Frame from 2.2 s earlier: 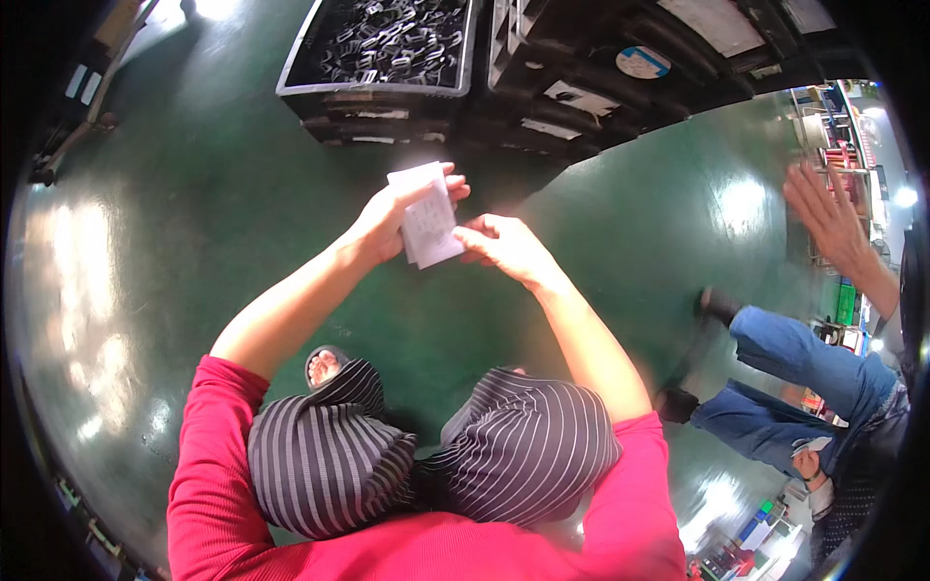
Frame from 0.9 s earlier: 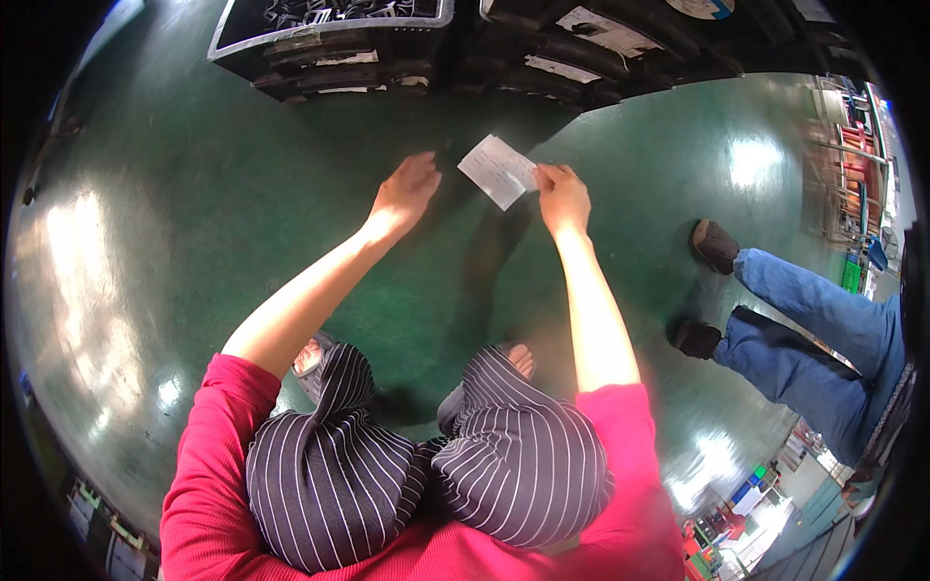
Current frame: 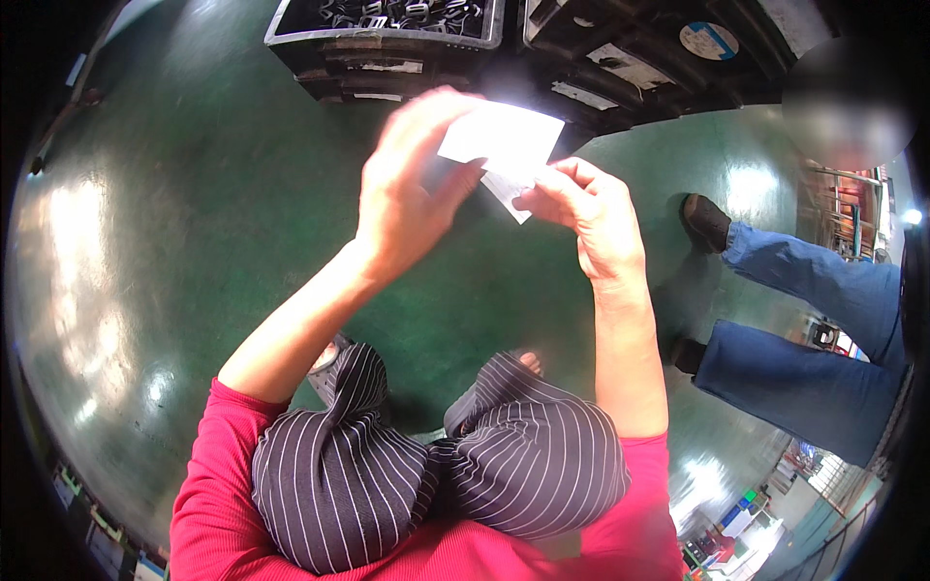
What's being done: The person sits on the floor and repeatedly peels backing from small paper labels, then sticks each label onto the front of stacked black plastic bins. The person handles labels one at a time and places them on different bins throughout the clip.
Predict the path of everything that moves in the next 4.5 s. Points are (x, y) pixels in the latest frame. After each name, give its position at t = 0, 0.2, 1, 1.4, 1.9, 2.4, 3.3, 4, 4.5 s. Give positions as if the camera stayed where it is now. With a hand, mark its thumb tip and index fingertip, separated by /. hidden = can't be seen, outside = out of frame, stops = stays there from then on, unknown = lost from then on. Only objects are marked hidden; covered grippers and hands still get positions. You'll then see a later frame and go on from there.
white handwritten label: (503, 141) (512, 169) (661, 91) (621, 69) (617, 90) (619, 96) (615, 93) (619, 86) (617, 85)
left hand: (479, 157)/(475, 107) (494, 181)/(505, 152) (611, 90)/(624, 79) (559, 72)/(570, 65) (551, 93)/(563, 83) (548, 102)/(560, 91) (531, 121)/(547, 86) (538, 132)/(556, 98) (542, 124)/(552, 99)
right hand: (538, 171)/(532, 176) (526, 152)/(512, 161) (633, 105)/(615, 96) (595, 93)/(577, 84) (586, 114)/(564, 105) (589, 119)/(569, 114) (575, 120)/(568, 109) (574, 122)/(568, 117) (572, 126)/(572, 118)

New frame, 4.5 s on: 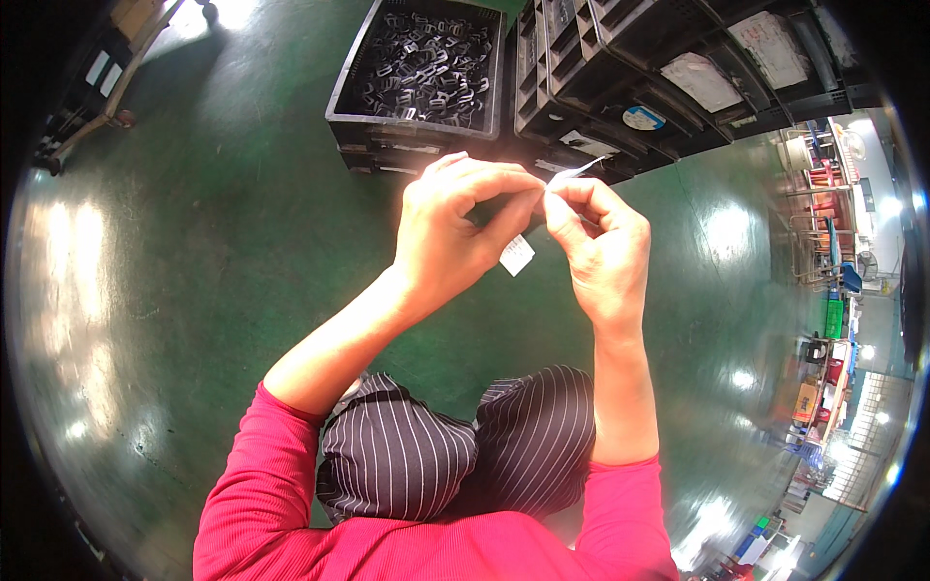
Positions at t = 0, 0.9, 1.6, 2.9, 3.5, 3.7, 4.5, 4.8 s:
white handwritten label: (567, 176) (514, 176) (463, 125) hidden hidden hidden hidden hidden
pale blue backing sheet: hidden (519, 203) (503, 252) stops
left hand: (529, 201)/(534, 188) (482, 150)/(488, 155) (433, 123)/(439, 126) unknown
right hand: (545, 200)/(545, 195) (541, 210)/(539, 211) (526, 191)/(528, 185) unknown

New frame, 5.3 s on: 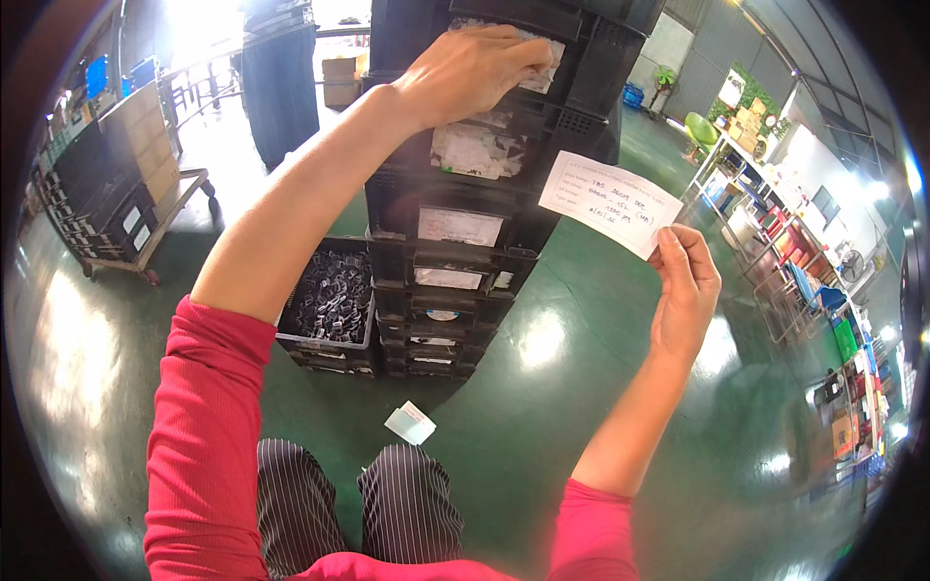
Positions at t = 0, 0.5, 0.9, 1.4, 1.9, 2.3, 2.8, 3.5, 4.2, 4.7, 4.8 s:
white handwritten label: (610, 203) (581, 186) (619, 183) (613, 198) (629, 215) (622, 215) (574, 123) (513, 87) (510, 59) stops
torn scrap of old label: hidden hidden (553, 73) (484, 53) (403, 291) (365, 470) stops
left hand: (530, 73)/(540, 62) (487, 57)/(497, 46) (539, 73)/(549, 58) (477, 60)/(476, 50) (543, 83)/(547, 73) (477, 82)/(481, 71) (354, 398)/(349, 392) (445, 76)/(435, 70) (448, 52)/(436, 50) (453, 53)/(440, 48) (452, 54)/(437, 42)
right hand: (666, 233)/(658, 232) (641, 213)/(633, 212) (674, 217)/(665, 215) (665, 232)/(658, 231) (677, 250)/(669, 250) (667, 251)/(660, 250) (633, 158)/(621, 156) (579, 107)/(575, 112) (558, 77)/(569, 82) (552, 75)/(565, 84) (550, 76)/(565, 85)

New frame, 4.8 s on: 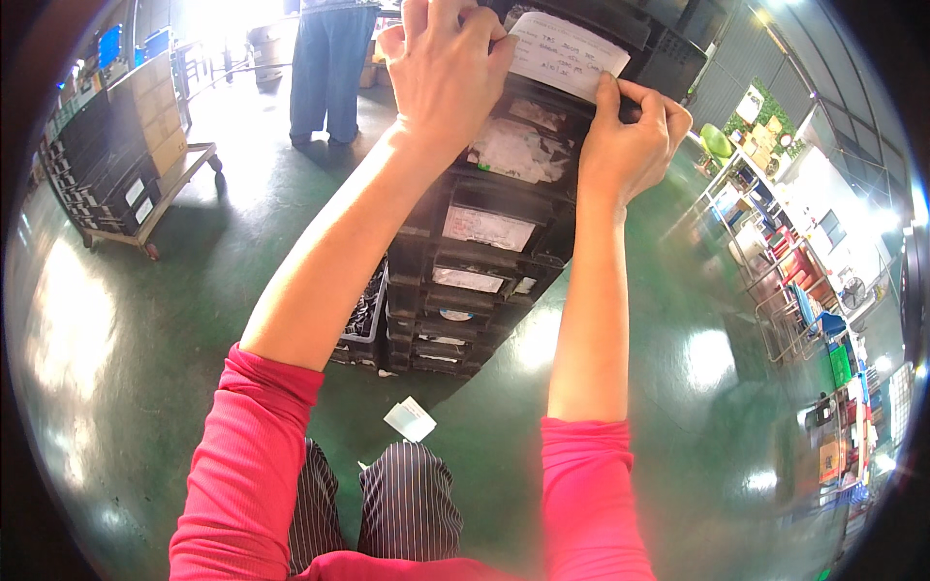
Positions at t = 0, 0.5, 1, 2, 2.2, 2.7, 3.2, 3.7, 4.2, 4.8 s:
white handwritten label: hidden hidden hidden hidden hidden hidden hidden (423, 407) (415, 418) (370, 398)
left hand: (505, 43)/(492, 28) (524, 21)/outside (520, 30)/outside (509, 36)/outside (516, 29)/outside (505, 40)/outside (328, 331)/(319, 318) (353, 429)/(360, 427) (380, 433)/(391, 414) (362, 399)/(374, 384)
right hand: (604, 81)/(617, 92) (579, 64)/(692, 99) (590, 68)/(712, 103) (600, 76)/(713, 100) (590, 63)/(710, 97) (614, 77)/(722, 94) (491, 383)/(503, 373) (416, 408)/(424, 402) (418, 400)/(428, 388) (369, 399)/(370, 403)

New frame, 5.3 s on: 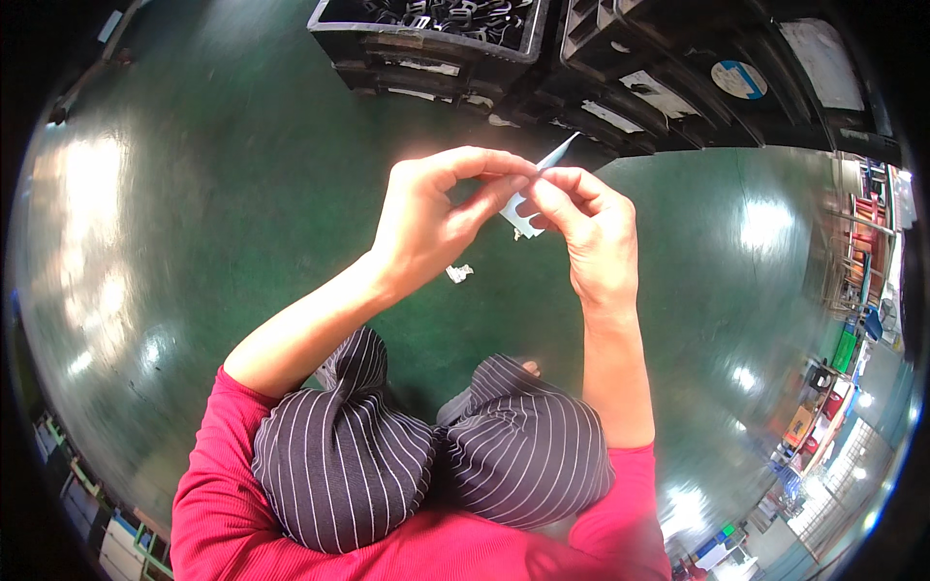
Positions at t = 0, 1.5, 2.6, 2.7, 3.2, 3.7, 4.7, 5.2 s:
white handwritten label: (538, 174) (543, 186) (551, 184) (552, 184) (551, 184) (544, 184) (418, 130) outside
left hand: (510, 187)/(524, 163) (519, 194)/(520, 181) (522, 194)/(524, 183) (521, 194)/(523, 183) (522, 196)/(522, 187) (517, 194)/(519, 184) (391, 112)/(398, 113) (552, 16)/outside
right hand: (534, 184)/(528, 178) (536, 196)/(529, 190) (535, 195)/(533, 193) (535, 196)/(533, 194) (534, 199)/(534, 195) (530, 197)/(528, 195) (520, 226)/(524, 226) outside

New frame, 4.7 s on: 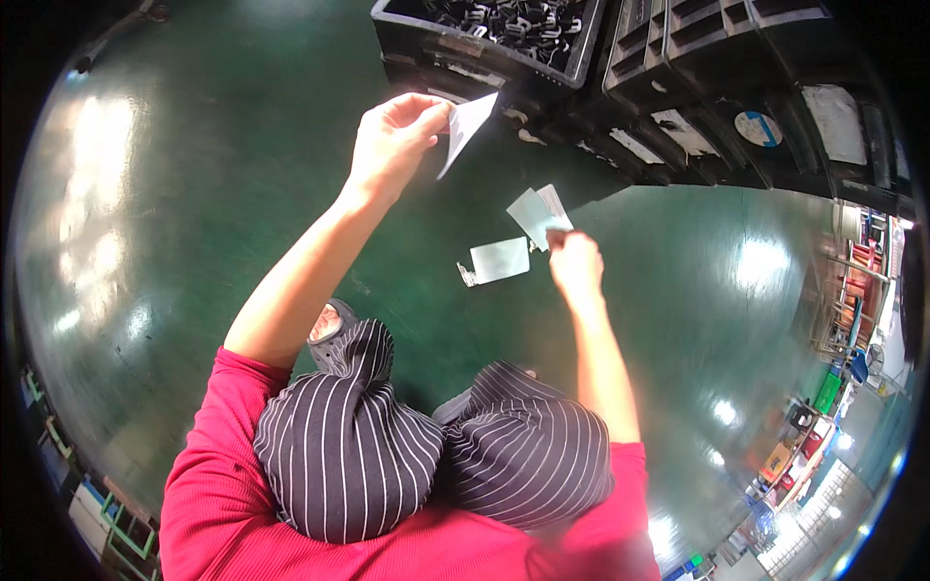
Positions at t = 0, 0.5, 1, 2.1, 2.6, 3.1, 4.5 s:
white handwritten label: (466, 128) outside hidden hidden hidden hidden hidden
left hand: (445, 106)/(448, 109) (651, 64)/outside unknown
right hand: (540, 233)/(543, 234) (702, 13)/(683, 42) unknown

